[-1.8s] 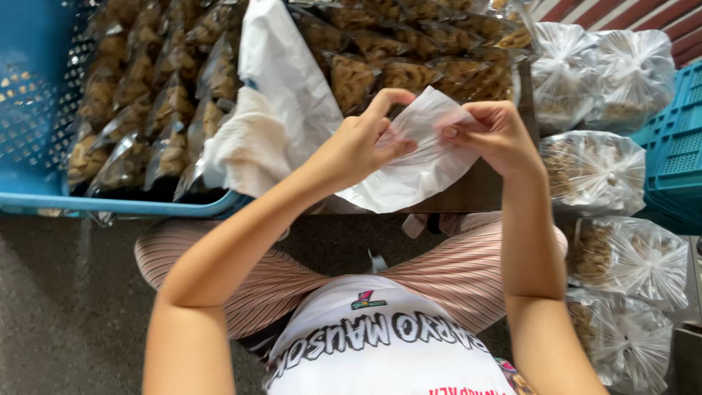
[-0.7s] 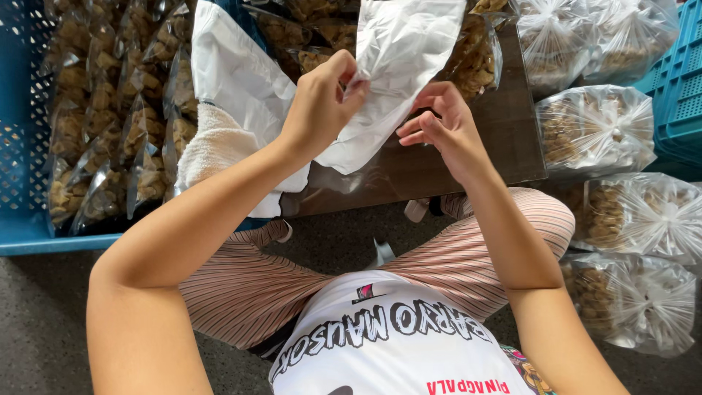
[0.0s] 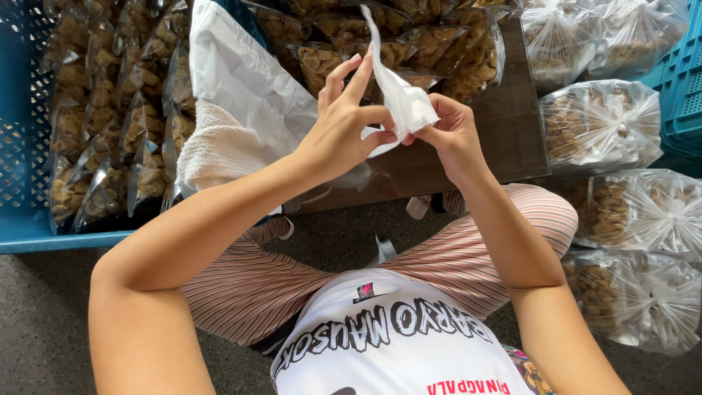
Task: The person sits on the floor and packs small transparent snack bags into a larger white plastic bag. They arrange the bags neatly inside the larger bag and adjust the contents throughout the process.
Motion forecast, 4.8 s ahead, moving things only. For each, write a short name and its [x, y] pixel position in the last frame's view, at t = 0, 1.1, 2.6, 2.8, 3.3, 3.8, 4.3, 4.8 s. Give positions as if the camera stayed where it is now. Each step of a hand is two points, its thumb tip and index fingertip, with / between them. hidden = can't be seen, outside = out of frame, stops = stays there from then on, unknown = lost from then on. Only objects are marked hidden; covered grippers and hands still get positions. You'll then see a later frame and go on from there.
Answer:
large white plastic bag: [404, 101] [471, 69] [428, 28] [408, 30] [403, 41] [414, 53] [403, 51] [452, 37]
left hand: [392, 141]/[391, 129] [359, 74]/[346, 74] [271, 1]/[295, 7] [330, 43]/[329, 48] [365, 100]/[374, 88] outside [317, 41]/outside unknown
right hand: [411, 120]/[412, 118] [547, 199]/[565, 195] [561, 58]/[550, 67] [544, 51]/[521, 65] [411, 94]/[408, 66] [579, 55]/[608, 7] [481, 80]/[521, 24] [583, 51]/[593, 35]

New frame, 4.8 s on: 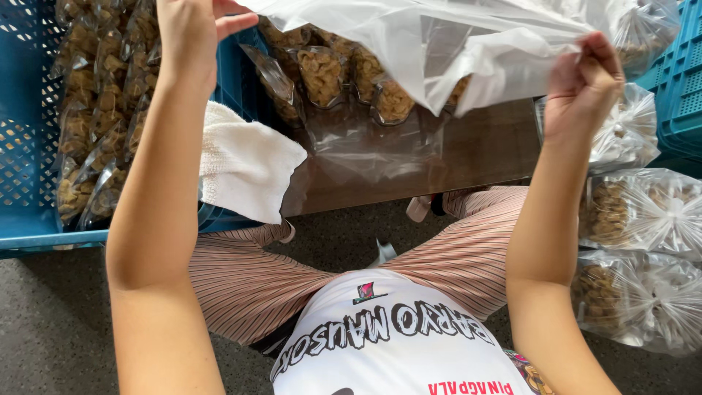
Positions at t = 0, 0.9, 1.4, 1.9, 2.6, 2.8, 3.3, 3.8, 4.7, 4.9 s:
large white plastic bag: [450, 44] [423, 29] [408, 16] [395, 25] [412, 37] [412, 45] [419, 44] [418, 41] [432, 146] [419, 149]
right hand: [582, 52]/[590, 35] [567, 59]/[613, 14] [587, 49]/[600, 34] [565, 53]/[572, 44] [389, 133]/[394, 108] [434, 79]/[447, 72] [546, 67]/[556, 76] [589, 90]/[598, 86] [578, 219]/[579, 191] [555, 224]/[560, 200]

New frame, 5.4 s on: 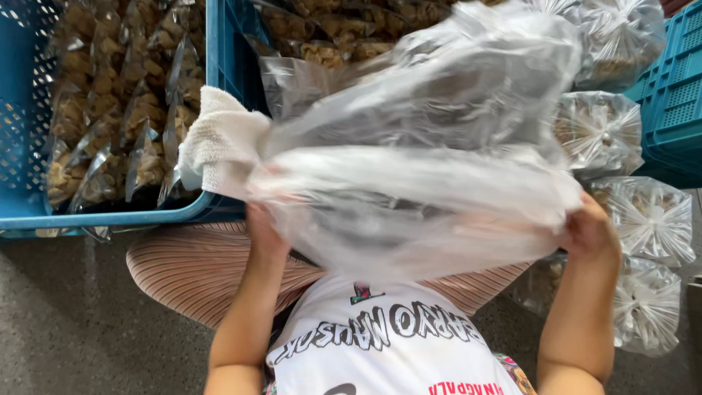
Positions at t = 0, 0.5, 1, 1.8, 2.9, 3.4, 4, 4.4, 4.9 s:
large white plastic bag: [428, 159] [477, 158] [430, 179] [418, 174] [417, 163] [422, 155] [397, 152] [386, 154] [386, 149]
left hand: [267, 182]/[285, 180] [347, 242]/[356, 239] [277, 205]/[299, 177] [299, 208]/[314, 189] [306, 175]/[312, 174] [300, 166]/[303, 154] [324, 172]/[314, 154] [313, 174]/[302, 150] [316, 157]/[310, 141]
right hand: [589, 197]/[593, 173] [651, 170]/[671, 153] [567, 192]/[605, 154] [520, 154]/[535, 140] [531, 121]/[525, 101] [534, 126]/[538, 105] [474, 163]/[480, 131] [462, 160]/[466, 139] [463, 149]/[461, 129]

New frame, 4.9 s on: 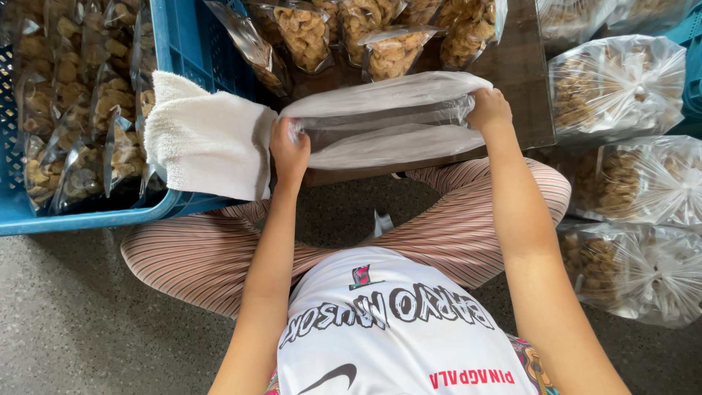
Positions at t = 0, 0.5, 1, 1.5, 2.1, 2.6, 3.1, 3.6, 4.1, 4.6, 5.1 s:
large white plastic bag: [384, 121] [383, 122] [384, 125] [386, 130] [384, 130] [389, 131] [389, 133] [388, 138] [389, 124] stops
clear snack pouch: [394, 54] [394, 54] [394, 54] [394, 54] [394, 54] [394, 54] [390, 54] [408, 75] [390, 151] [393, 119] [395, 127]
clear snack pouch: [252, 50] [252, 50] [252, 50] [252, 50] [252, 50] [252, 50] [252, 50] [252, 50] [252, 50] [252, 50] [270, 70]
left hand: [305, 134]/[297, 116] [302, 150]/[292, 118] [351, 156]/[346, 120] [352, 169]/[348, 125] [336, 164]/[346, 112] [354, 172]/[354, 131] [371, 47]/[367, 27] [394, 50]/[407, 40] [356, 162]/[352, 138] [345, 141]/[334, 126] [259, 43]/[270, 61]
right hand: [473, 117]/[470, 94] [472, 117]/[471, 97] [408, 146]/[407, 107] [412, 153]/[417, 107] [396, 165]/[397, 103] [402, 159]/[397, 101] [407, 105]/[415, 90] [381, 103]/[411, 57] [387, 141]/[390, 117] [389, 119]/[417, 93] [370, 116]/[385, 81]

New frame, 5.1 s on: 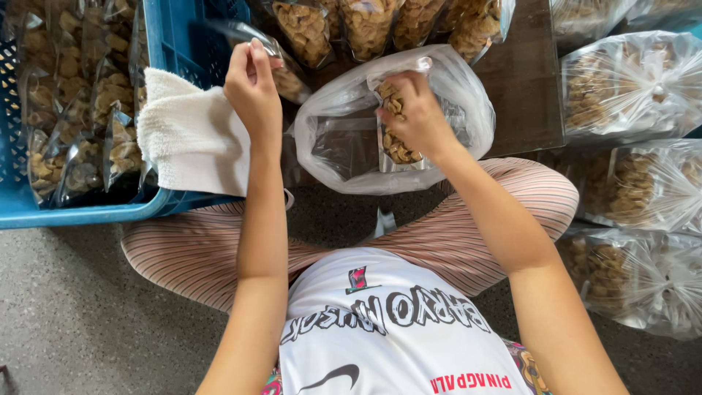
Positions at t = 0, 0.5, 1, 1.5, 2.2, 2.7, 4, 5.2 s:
large white plastic bag: [389, 123] [389, 123] [395, 117] [400, 122] [400, 122] [399, 119] [405, 116] [384, 117]
clear snack pouch: [401, 126] [401, 154] [419, 96] [430, 104] stops
clear snack pouch: [274, 66] [395, 91] [392, 128] [386, 130] [391, 124] [396, 118] stops
clear snack pouch: [304, 32] [304, 32] [304, 32] [304, 36] [348, 106] [369, 140] hidden [365, 120]
clear snack pouch: [367, 26] [367, 26] [367, 26] [367, 26] [367, 26] [367, 26] [372, 129] [334, 141]
left hand: [260, 40]/[272, 58] [392, 134]/[391, 135] [352, 118]/[333, 99] [298, 57]/[280, 21] [311, 67]/[310, 61] [343, 155]/[340, 132] [335, 73]/[336, 73] [318, 165]/[307, 139]
right hand: [377, 114]/[392, 78] [389, 130]/[415, 89] [378, 123]/[405, 93] [393, 115]/[416, 103] [348, 147]/[364, 103] [357, 146]/[362, 108] [368, 138]/[367, 94] [333, 115]/[338, 102]

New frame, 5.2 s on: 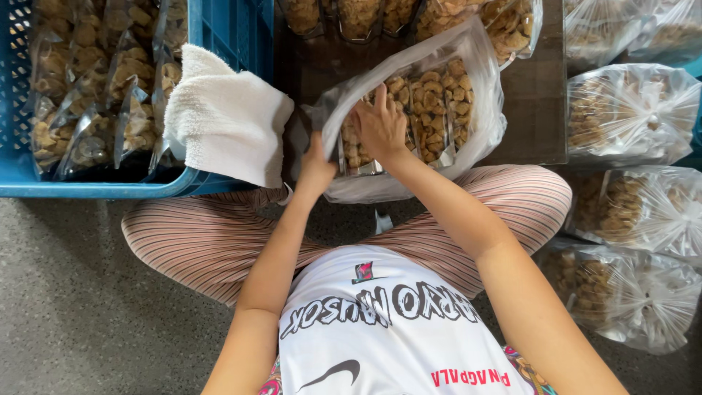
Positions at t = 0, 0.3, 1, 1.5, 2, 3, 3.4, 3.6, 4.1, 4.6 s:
large white plastic bag: [406, 118] [401, 119] [413, 110] [413, 110] [413, 110] [420, 110] [412, 105] [415, 105] [413, 103] [433, 99]
clear snack pouch: [360, 137] [373, 122] [373, 122] [373, 122] hidden hidden hidden hidden hidden hidden
clear snack pouch: [512, 27] [512, 27] [567, 44] [433, 122] [423, 118] [453, 103] stops
left hand: [331, 161]/[321, 134] [332, 147]/[314, 114] [411, 145]/[399, 118] [381, 142]/[375, 97] [376, 144]/[375, 104] [375, 133]/[368, 95] [456, 131]/[471, 116] [452, 154]/[465, 135] [452, 142]/[468, 134] [445, 128]/[459, 102]
right hand: [353, 112]/[358, 100] [422, 72]/[430, 62] [564, 50]/[601, 36] [438, 108]/[458, 70] [389, 113]/[406, 66] [441, 86]/[457, 58] [478, 125]/[470, 126] [491, 108]/[484, 110] [486, 99]/[487, 96] [489, 69]/[487, 59]

